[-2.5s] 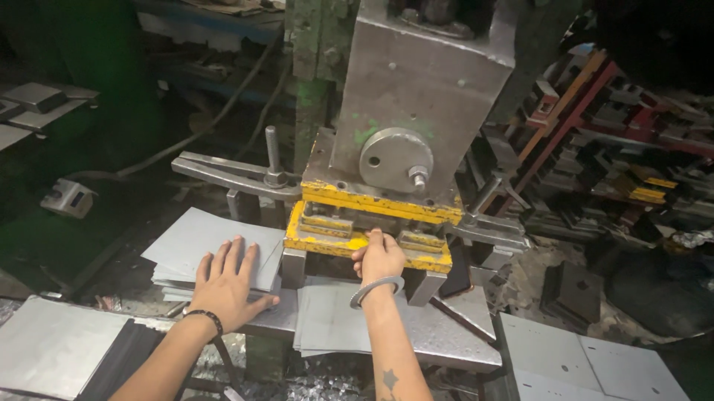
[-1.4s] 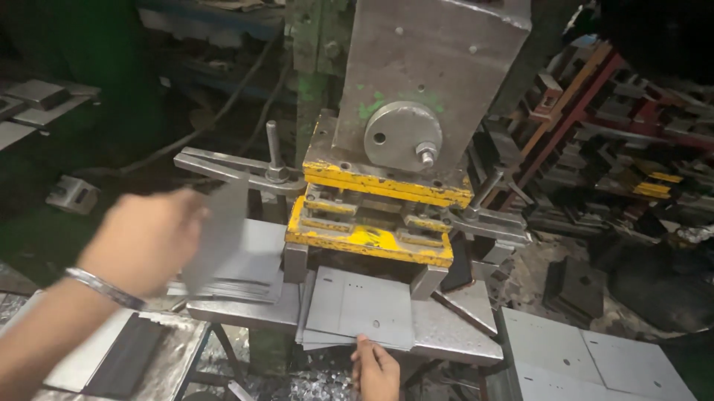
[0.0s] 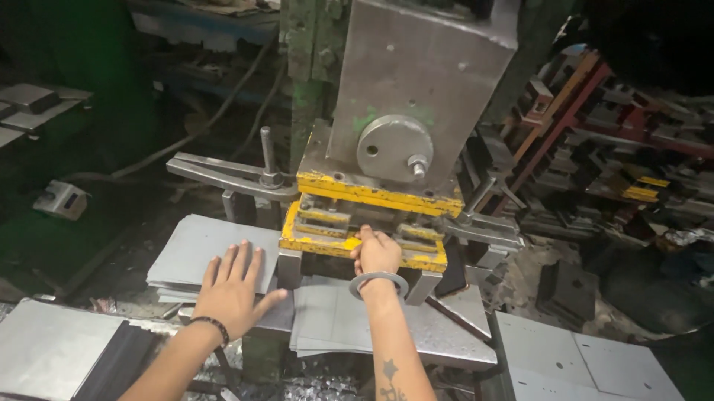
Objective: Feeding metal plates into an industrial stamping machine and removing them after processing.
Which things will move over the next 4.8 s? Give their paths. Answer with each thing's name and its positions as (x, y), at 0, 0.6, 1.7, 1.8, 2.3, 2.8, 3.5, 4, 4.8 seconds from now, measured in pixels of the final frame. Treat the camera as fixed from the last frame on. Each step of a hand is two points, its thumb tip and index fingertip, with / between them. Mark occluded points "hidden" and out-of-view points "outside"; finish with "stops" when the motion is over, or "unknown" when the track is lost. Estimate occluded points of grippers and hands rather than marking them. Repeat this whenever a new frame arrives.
grey metal plate: (363, 227) hidden (359, 323) stops
grey metal plate: (212, 253) (212, 253) (212, 253) (212, 253) (212, 253) (308, 305) (366, 235) (363, 236) (363, 264)
left hand: (281, 290)/(259, 246) (276, 295)/(261, 251) (260, 321)/(256, 278) (251, 321)/(255, 283) (234, 290)/(235, 267) (219, 241)/(232, 248) (264, 243)/(269, 241) (261, 308)/(243, 261) (250, 307)/(246, 271)
right hand: (367, 226)/(358, 237) (373, 223)/(370, 227) (347, 368)/(339, 389) (347, 370)/(339, 390) (344, 373)/(337, 388) unknown

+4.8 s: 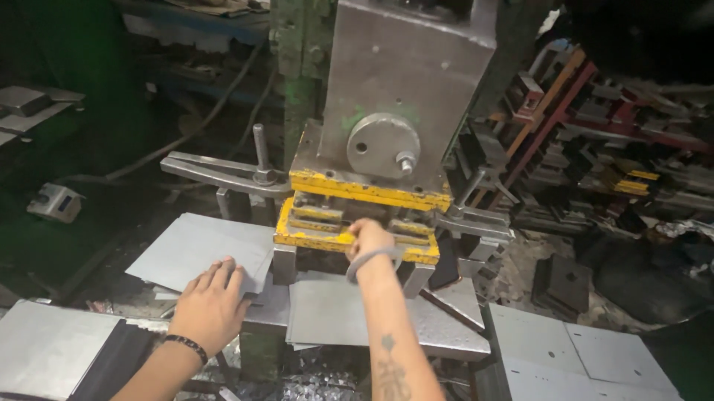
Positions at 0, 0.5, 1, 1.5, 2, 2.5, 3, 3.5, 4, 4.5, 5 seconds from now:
grey metal plate: (354, 252) (353, 273) (334, 311) (334, 311) (334, 311) (334, 311) (334, 311) hidden hidden hidden hidden
grey metal plate: (201, 252) (201, 252) (233, 265) (354, 245) (353, 222) (349, 223) (344, 224) (344, 309) (316, 320) stops
grey metal plate: hidden hidden (191, 256) (191, 256) (191, 256) (191, 256) (191, 256) (188, 257) (346, 299) (346, 231) (354, 229)
left hand: (245, 303)/(240, 268) (241, 297)/(238, 268) (225, 209)/(221, 212) (299, 248)/(304, 247) (257, 233)/(264, 234) (267, 307)/(255, 263) (245, 307)/(248, 277) (232, 279)/(243, 255) (286, 245)/(294, 249) (293, 237)/(301, 236) (246, 238)/(245, 238)
right hand: (363, 219)/(358, 222) (354, 309)/(347, 313) (327, 353)/(323, 374) (360, 267)/(350, 270) (358, 219)/(354, 223) (363, 221)/(357, 227) (360, 224)/(359, 231) (358, 334)/(348, 349) (299, 356)/(308, 323) (355, 232)/(348, 235) (360, 223)/(357, 229)

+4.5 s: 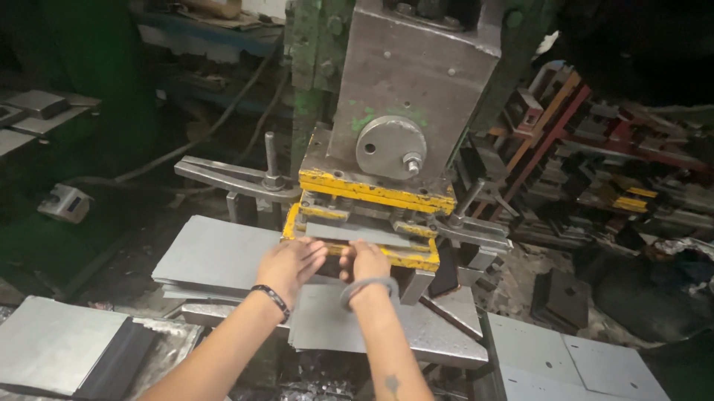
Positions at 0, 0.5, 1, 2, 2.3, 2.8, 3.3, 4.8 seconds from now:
grey metal plate: (357, 235) (364, 234) (364, 231) (358, 253) (353, 311) (328, 313) stops
grey metal plate: (215, 254) (215, 254) (215, 254) (206, 247) (250, 216) (370, 262) (362, 228) (358, 243)
left hand: (301, 242)/(309, 242) (255, 241)/(253, 242) (274, 294)/(261, 260) (254, 298)/(250, 269) (220, 225)/(225, 219) (303, 260)/(309, 260) (294, 248)/(302, 248) (267, 299)/(255, 257)
right hand: (361, 240)/(354, 243) (366, 232)/(363, 237) (368, 231)/(360, 238) (365, 279)/(361, 290) (352, 344)/(345, 355) (335, 308)/(330, 301) (354, 230)/(351, 236) (357, 283)/(353, 291)

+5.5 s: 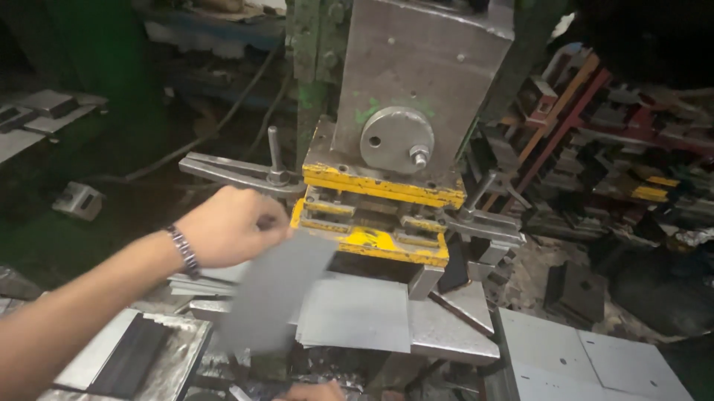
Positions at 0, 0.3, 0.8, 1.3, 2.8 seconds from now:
grey metal plate: (277, 292) (374, 267) (363, 265) (363, 235) hidden
left hand: (287, 236)/(282, 235) (316, 250)/(322, 250) (305, 270)/(308, 269) (291, 259)/(300, 259) (267, 309)/(266, 268)
right hand: (294, 375)/(301, 371) (353, 305)/(352, 292) (358, 297)/(348, 301) (364, 234)/(358, 239) (372, 222)/(370, 228)

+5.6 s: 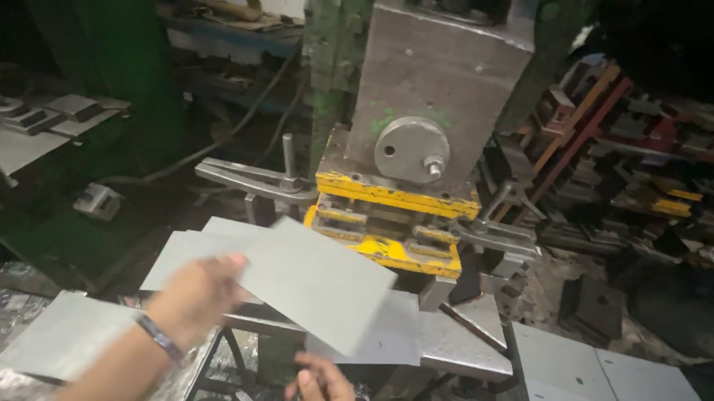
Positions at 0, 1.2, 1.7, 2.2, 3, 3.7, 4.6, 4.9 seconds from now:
grey metal plate: (315, 283) (382, 235) (380, 266) (377, 300) (355, 325) stops
grey metal plate: (184, 256) (213, 265) (211, 268) (172, 280) (386, 238) hidden hidden (382, 236)
grey metal plate: hidden hidden hidden (247, 258) (247, 258) (247, 258) (233, 265) (230, 266)
left hand: (240, 250)/(255, 258) (171, 270)/(136, 281) (153, 290)/(162, 303) (98, 302)/(105, 308) (290, 260)/(301, 256) (205, 272)/(169, 265) (189, 285)/(189, 295) (186, 288)/(186, 294)
right hand: (308, 368)/(308, 346) (387, 233)/(379, 239) (386, 231)/(380, 236) (380, 336)/(376, 342) (375, 238)/(371, 241) (384, 232)/(377, 242) (385, 222)/(384, 226) (384, 235)/(382, 241)

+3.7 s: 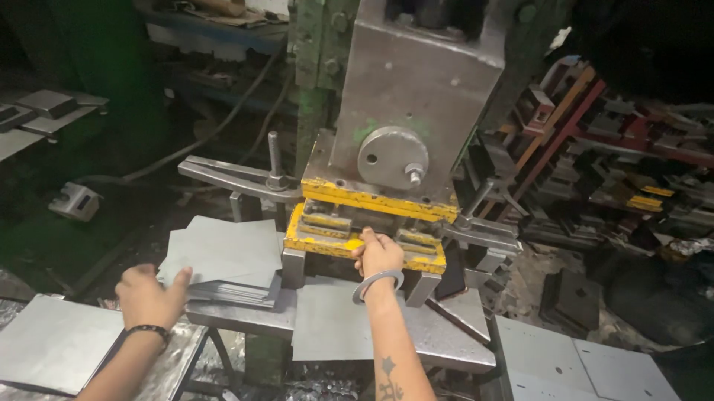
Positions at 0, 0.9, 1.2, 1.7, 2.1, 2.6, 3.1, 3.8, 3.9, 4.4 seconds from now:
grey metal plate: hidden hidden (363, 232) (352, 314) (331, 328) stops
grey metal plate: (216, 256) (212, 262) (210, 263) (231, 263) (363, 261) (364, 235) (362, 232) (360, 253) (360, 256) (359, 270)
left hand: (186, 271)/(149, 265) (170, 285)/(171, 295) (167, 289)/(168, 294) (159, 289)/(169, 290) (305, 266)/(313, 271) (247, 251)/(255, 251) (278, 302)/(253, 258) (268, 308)/(256, 262) stops
right hand: (368, 228)/(360, 238) (368, 218)/(368, 222) (368, 231)/(366, 237) (355, 353)/(345, 372) (358, 287)/(349, 290) (365, 232)/(363, 237) (367, 229)/(362, 240) (368, 220)/(368, 224) (366, 217)/(366, 222) (366, 301)/(365, 310)

